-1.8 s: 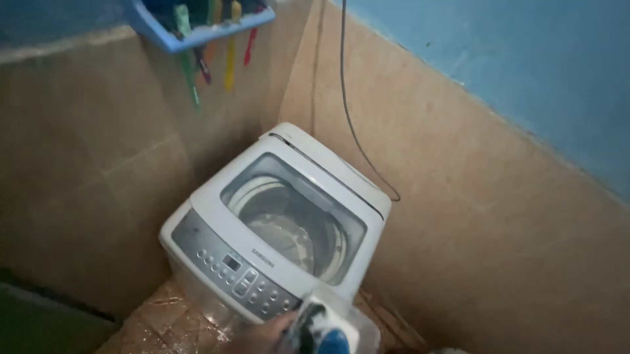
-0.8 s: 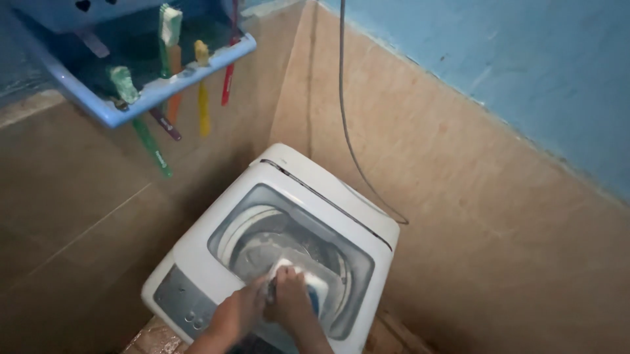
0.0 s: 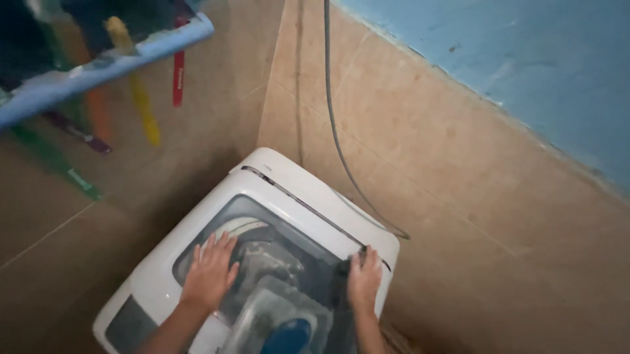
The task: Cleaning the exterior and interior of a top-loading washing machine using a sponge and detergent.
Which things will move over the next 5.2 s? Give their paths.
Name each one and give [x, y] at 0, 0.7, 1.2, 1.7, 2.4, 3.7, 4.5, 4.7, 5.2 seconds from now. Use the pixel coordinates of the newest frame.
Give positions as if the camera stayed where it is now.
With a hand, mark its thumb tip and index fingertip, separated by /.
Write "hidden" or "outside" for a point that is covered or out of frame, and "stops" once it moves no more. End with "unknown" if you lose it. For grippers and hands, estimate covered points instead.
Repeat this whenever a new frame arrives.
dark green scouring pad: [349, 270] [350, 263] [353, 267] [355, 257] [366, 296] [280, 210] [319, 214] [271, 159] [313, 185]
left hand: [237, 264]/[234, 235] [245, 259]/[244, 229] [245, 260]/[244, 230] [245, 256]/[245, 230] [246, 256]/[246, 229] [243, 257]/[242, 229] [246, 255]/[243, 226] [246, 255]/[245, 227] [244, 255]/[243, 233]
right hand: [355, 255]/[368, 244] [351, 253]/[351, 238] [358, 253]/[355, 244] [359, 251]/[358, 236] [378, 290]/[389, 275] [273, 202]/[270, 180] [324, 189]/[327, 185] [271, 155]/[268, 145] [310, 174]/[314, 171]

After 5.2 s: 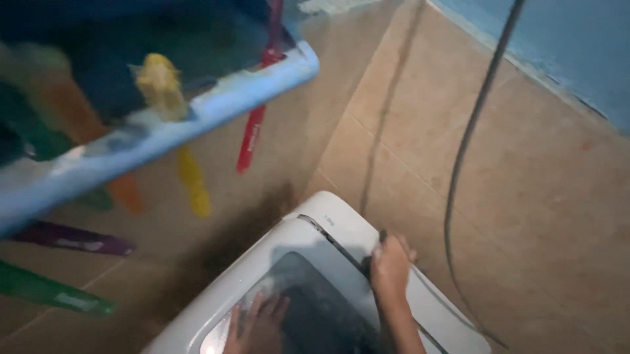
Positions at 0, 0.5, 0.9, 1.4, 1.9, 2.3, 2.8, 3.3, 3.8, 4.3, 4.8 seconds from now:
dark green scouring pad: [376, 256] [303, 224] [318, 243] [414, 320] outside [434, 339] [435, 351] outside [408, 326] [400, 286] [381, 278]
left hand: [278, 328]/[282, 300] [276, 326]/[285, 289] [283, 333]/[290, 293] [284, 336]/[294, 295] [276, 335]/[287, 299] [271, 336]/[281, 298] [271, 336]/[280, 300] [271, 336]/[280, 300] stops
right hand: [375, 241]/[380, 236] [299, 233]/[292, 215] [320, 254]/[317, 227] [423, 303]/[412, 295] outside/[460, 335] [442, 330]/[454, 320] [444, 344]/[456, 327] [448, 350]/[463, 333] [423, 320]/[440, 311] [409, 271]/[404, 270] [383, 273]/[390, 275]

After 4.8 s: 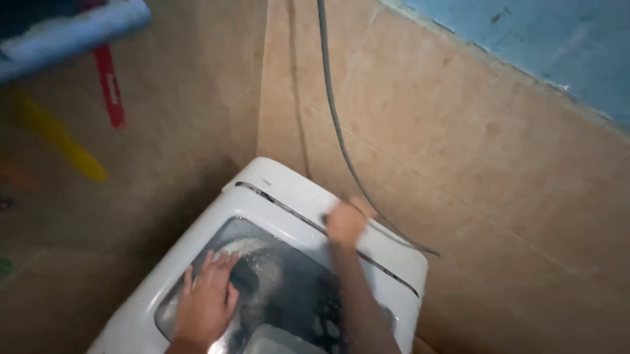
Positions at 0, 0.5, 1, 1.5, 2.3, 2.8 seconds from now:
clear plastic tub: [281, 342] [281, 342] [281, 342] [281, 342] [281, 342] outside
dark green scouring pad: [333, 218] [405, 285] [407, 324] outside [343, 331] [316, 301]
left hand: [232, 289]/[235, 253] [231, 285]/[234, 254] [233, 295]/[234, 265] [231, 298]/[232, 265] [230, 303]/[230, 270] outside
right hand: [333, 213]/[341, 213] [404, 288]/[417, 271] [416, 322]/[425, 301] outside/[400, 344] [344, 342]/[350, 311] [312, 310]/[309, 283]

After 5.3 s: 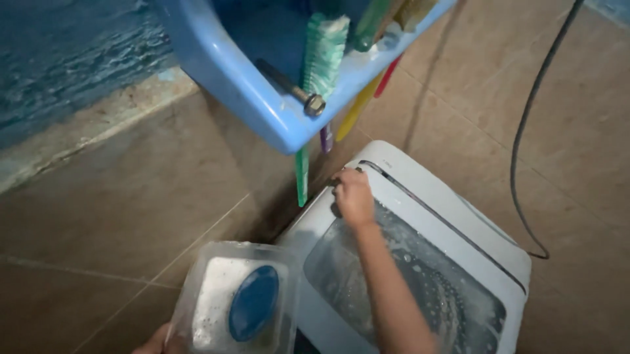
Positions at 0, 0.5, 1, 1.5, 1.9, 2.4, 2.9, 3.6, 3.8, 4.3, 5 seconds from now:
clear plastic tub: hidden hidden [302, 266] [390, 241] stops
dark green scouring pad: [343, 195] [394, 228] [472, 305] [476, 349] [412, 342] [385, 340] outside outside outside outside outside
blue oval scrub brush: hidden hidden [312, 268] [394, 244] [387, 244] stops
right hand: [338, 189]/[331, 180] [391, 235]/[395, 208] [458, 302]/[465, 279] [467, 349]/[478, 326] [426, 346]/[431, 317] [395, 345]/[405, 322] outside outside outside outside outside

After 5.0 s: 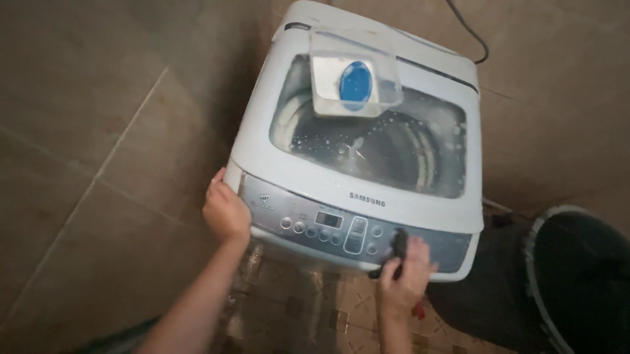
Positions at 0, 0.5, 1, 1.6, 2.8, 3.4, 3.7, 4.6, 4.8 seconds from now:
dark green scouring pad: [396, 252] [283, 221] [289, 222] [232, 195] [215, 207] [217, 192] [216, 213] [405, 161] [405, 161]
left hand: [215, 180]/[222, 169] [211, 184]/[218, 174] [215, 192]/[222, 178] [224, 209]/[218, 187] [220, 211]/[215, 189] [223, 213]/[217, 192] [223, 217]/[217, 193] [224, 201]/[213, 201] [223, 197]/[222, 201]
right hand: [393, 257]/[402, 242] [290, 234]/[306, 212] [281, 224]/[301, 208] [240, 220]/[235, 191] [224, 217]/[228, 196] [232, 201]/[232, 178] [228, 222]/[230, 209] [425, 122]/[427, 120] [390, 64]/[401, 61]

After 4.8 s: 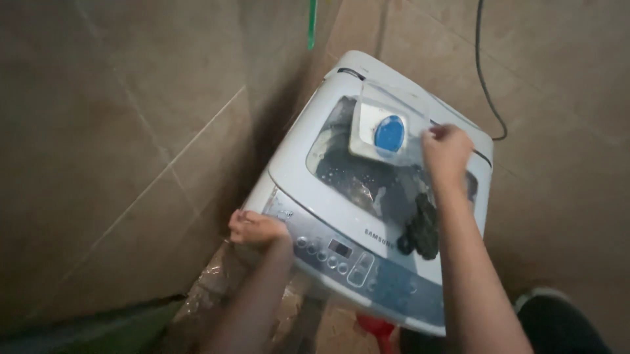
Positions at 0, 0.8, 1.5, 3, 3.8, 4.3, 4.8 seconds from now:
blue oval scrub brush: [389, 135] [425, 82] [274, 213] [299, 231] [271, 207] [284, 219] [301, 229]
left hand: [245, 213]/[241, 215] [248, 226]/[242, 221] [257, 225]/[245, 212] [264, 229]/[260, 208] [257, 228]/[257, 210] stops
right hand: [424, 136]/[434, 136] [400, 98]/[423, 63] [275, 226]/[276, 189] [282, 235]/[293, 207] [260, 219]/[268, 191] [271, 230]/[280, 203] [286, 236]/[295, 210]

